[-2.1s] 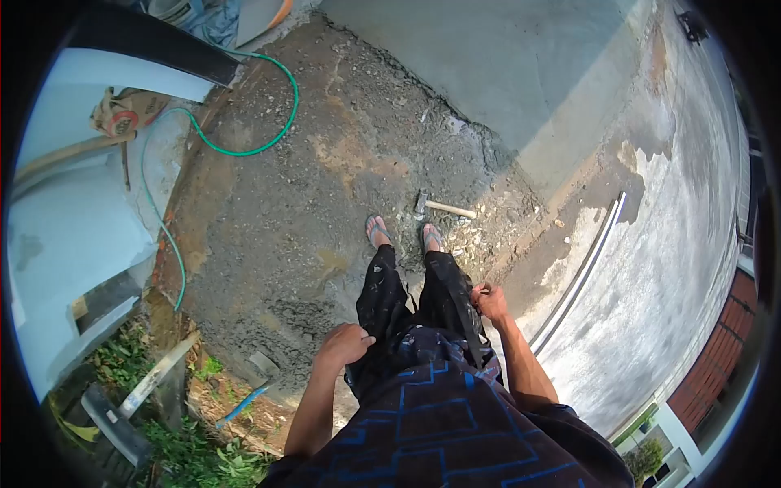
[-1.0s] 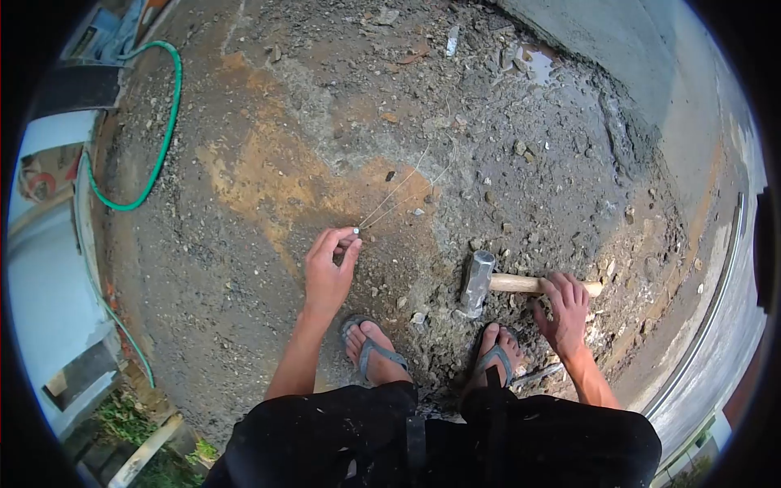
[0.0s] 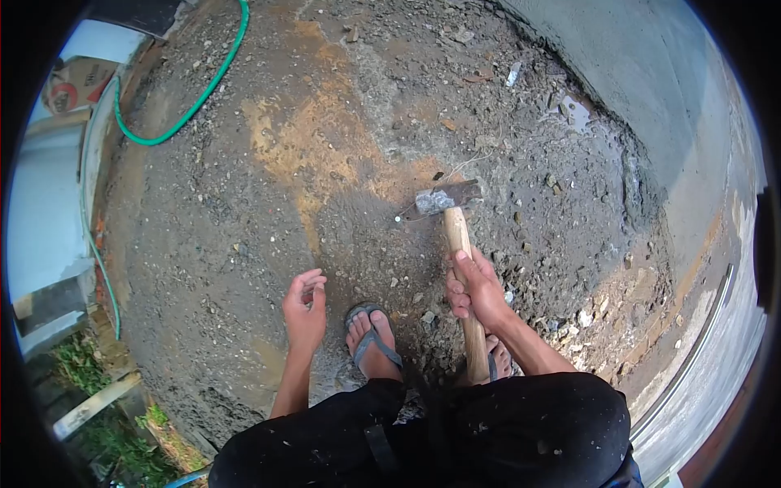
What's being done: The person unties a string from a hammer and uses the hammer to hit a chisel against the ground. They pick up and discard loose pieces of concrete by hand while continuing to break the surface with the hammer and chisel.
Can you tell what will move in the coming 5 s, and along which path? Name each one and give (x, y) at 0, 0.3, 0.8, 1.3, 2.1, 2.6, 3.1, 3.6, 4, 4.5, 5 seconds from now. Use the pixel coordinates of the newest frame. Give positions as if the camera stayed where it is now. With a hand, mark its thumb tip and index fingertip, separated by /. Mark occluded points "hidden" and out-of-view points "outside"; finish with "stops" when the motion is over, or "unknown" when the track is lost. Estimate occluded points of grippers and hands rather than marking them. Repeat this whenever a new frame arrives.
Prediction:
wooden-handled sledge hammer: (460, 248) (455, 244) (482, 249) (491, 262) (490, 264) (490, 266) (494, 266) (495, 266) (496, 267) (505, 274) (506, 283)
nail with string tied to it: (405, 215) (405, 215) (405, 215) (427, 211) (442, 198) (439, 204) (451, 196) (446, 200) (443, 116) (369, 262) (406, 402)
left hand: (318, 281)/(317, 268) (324, 274)/(323, 263) (392, 236)/(386, 212) (388, 221)/(399, 214) (397, 220)/(400, 214) (393, 217)/(397, 213) (403, 214)/(405, 211) (399, 215)/(407, 213) (361, 130)/(360, 129) (266, 273)/(284, 274) (264, 376)/(274, 365)
right hand: (456, 247)/(448, 257) (453, 249)/(451, 256) (479, 257)/(477, 263) (495, 263)/(485, 272) (496, 267)/(486, 272) (497, 266)/(488, 273) (498, 267)/(488, 274) (496, 267)/(487, 275) (496, 267)/(488, 274) (495, 284)/(510, 247) (430, 296)/(429, 277)

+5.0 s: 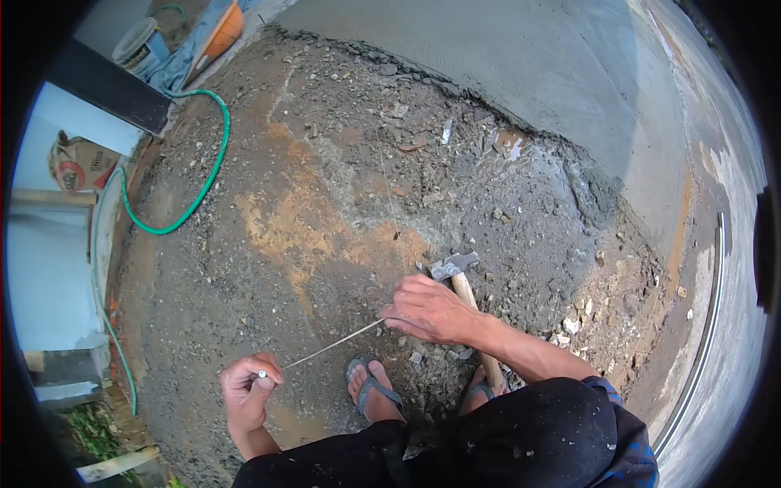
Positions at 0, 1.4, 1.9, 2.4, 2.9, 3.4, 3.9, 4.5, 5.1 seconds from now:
nail with string tied to it: (330, 346) (430, 353) (480, 374) (463, 377) (403, 346) (442, 388) (462, 331) (394, 336) (432, 318)
left hand: (261, 378)/(271, 379) (385, 323)/(385, 324) (475, 352)/(492, 328) (477, 423)/(457, 419) (374, 407)/(359, 414) (422, 313)/(409, 318) (419, 366)/(406, 374) (328, 313)/(332, 331) (375, 310)/(374, 326)
right hand: (391, 322)/(387, 309) (512, 388)/(516, 395) (549, 423)/(549, 429) (518, 315)/(516, 279) (408, 279)/(421, 275) (468, 399)/(490, 412) (510, 329)/(512, 278) (453, 353)/(446, 361) (502, 304)/(501, 283)

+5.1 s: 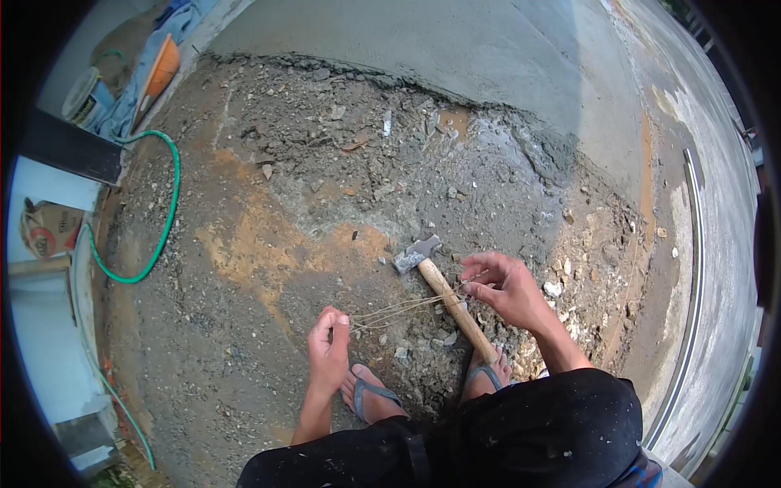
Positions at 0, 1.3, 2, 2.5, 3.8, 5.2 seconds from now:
nail with string tied to it: (400, 310) (402, 332) (392, 327) (407, 334) (135, 199) hidden
left hand: (343, 313)/(346, 329) (391, 309)/(382, 292) (363, 340)/(383, 345) (400, 329)/(398, 343) (116, 182)/(123, 187) (405, 308)/(410, 297)
right hand: (469, 281)/(465, 260) (423, 337)/(420, 330) (407, 329)/(398, 316) (413, 337)/(403, 331) (440, 327)/(434, 313) (531, 380)/(556, 373)

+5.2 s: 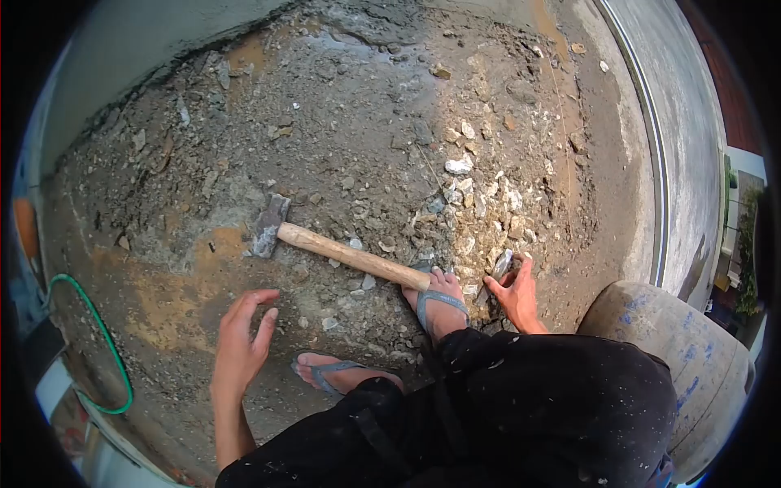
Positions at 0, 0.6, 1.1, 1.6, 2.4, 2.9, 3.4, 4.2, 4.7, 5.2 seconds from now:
wooden-handled sledge hammer: (336, 250) (336, 250) (319, 238) (367, 238) (197, 228) (194, 226) (335, 189) (367, 179) (351, 202) (358, 208)
steel chisel: (502, 266) (372, 283) (276, 334) (209, 304) (209, 251) (212, 250) (234, 236) (275, 211) stops
left hand: (273, 310)/(273, 293) (363, 325)/(374, 305) (279, 321)/(265, 312) (216, 298)/(202, 288) (215, 261)/(199, 252) (214, 261)/(202, 246) (267, 227)/(263, 208) (262, 232)/(261, 208) (258, 229)/(255, 207) (265, 233)/(259, 208)
right hand: (489, 276)/(516, 255) (375, 273)/(361, 245) (336, 278)/(324, 234) (371, 280)/(360, 255) (186, 333)/(212, 287) (180, 305)/(203, 284) (298, 273)/(322, 261) (341, 222)/(353, 225) (330, 235)/(348, 229) (337, 239)/(349, 235)

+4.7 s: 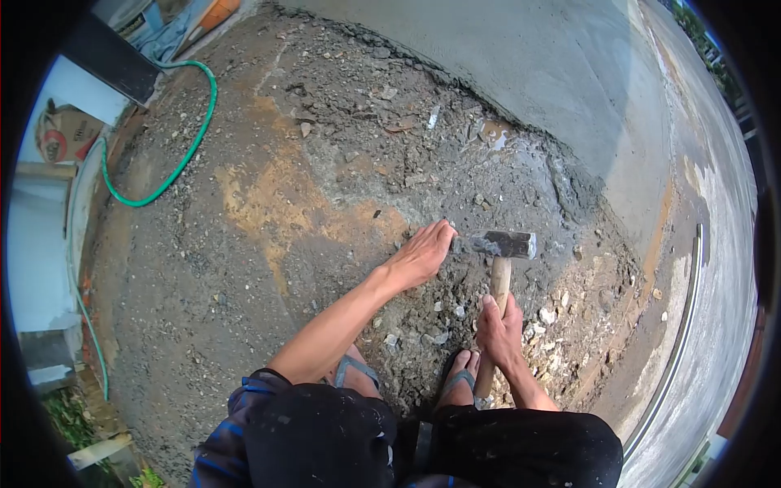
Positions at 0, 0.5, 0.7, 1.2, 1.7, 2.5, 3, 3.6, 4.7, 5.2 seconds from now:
wooden-handled sledge hammer: (500, 283) (491, 290) (610, 271) (582, 279) (540, 279) (625, 333) (666, 332) (654, 341) (663, 327) (665, 317)
left hand: (433, 242)/(450, 230) (432, 248)/(448, 232) (436, 242)/(447, 228) (436, 241)/(445, 218) (438, 238)/(449, 216) (431, 242)/(443, 228) (429, 242)/(442, 231) (428, 241)/(435, 232) stops
right hand: (490, 289)/(494, 295) (477, 294)/(479, 299) (585, 275)/(577, 276) (558, 280)/(553, 287) (521, 287)/(521, 294) (617, 314)/(598, 308) (665, 306)/(653, 298) (652, 312)/(630, 316) (662, 295)/(639, 311) (660, 289)/(644, 305)

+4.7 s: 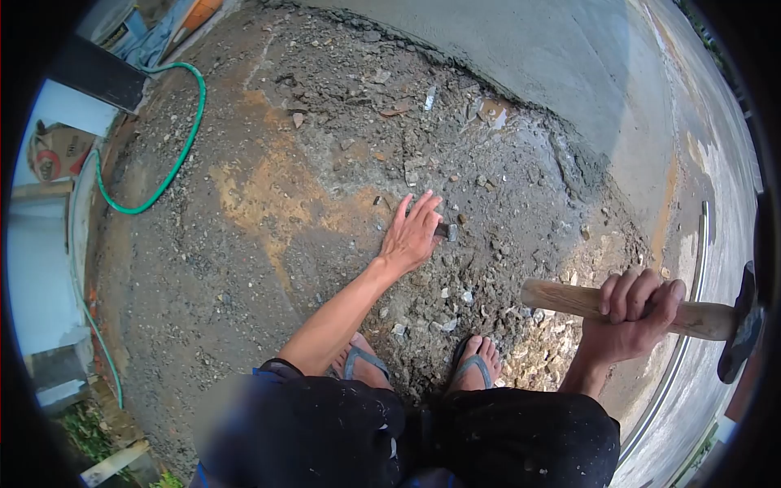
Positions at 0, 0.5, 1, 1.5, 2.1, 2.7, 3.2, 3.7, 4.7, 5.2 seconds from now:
wooden-handled sledge hammer: (677, 317) (680, 308) (649, 281) (613, 274) (668, 291) (651, 287) (623, 280) (552, 276) (492, 285) (468, 290)
left hand: (433, 233)/(435, 217) (435, 233)/(435, 216) (438, 239)/(439, 217) (431, 239)/(441, 213) (429, 238)/(442, 209) (428, 243)/(443, 209) (408, 228)/(412, 196) (397, 209)/(403, 177) (401, 206)/(399, 180) (401, 208)/(400, 183)
right hand: (676, 282)/(653, 299) (675, 277)/(658, 294) (626, 266)/(617, 283) (579, 278)/(577, 290) (640, 274)/(637, 291) (627, 268)/(621, 286) (594, 278)/(586, 298) (525, 279)/(526, 298) (476, 290)/(479, 303) (442, 291)/(449, 303)

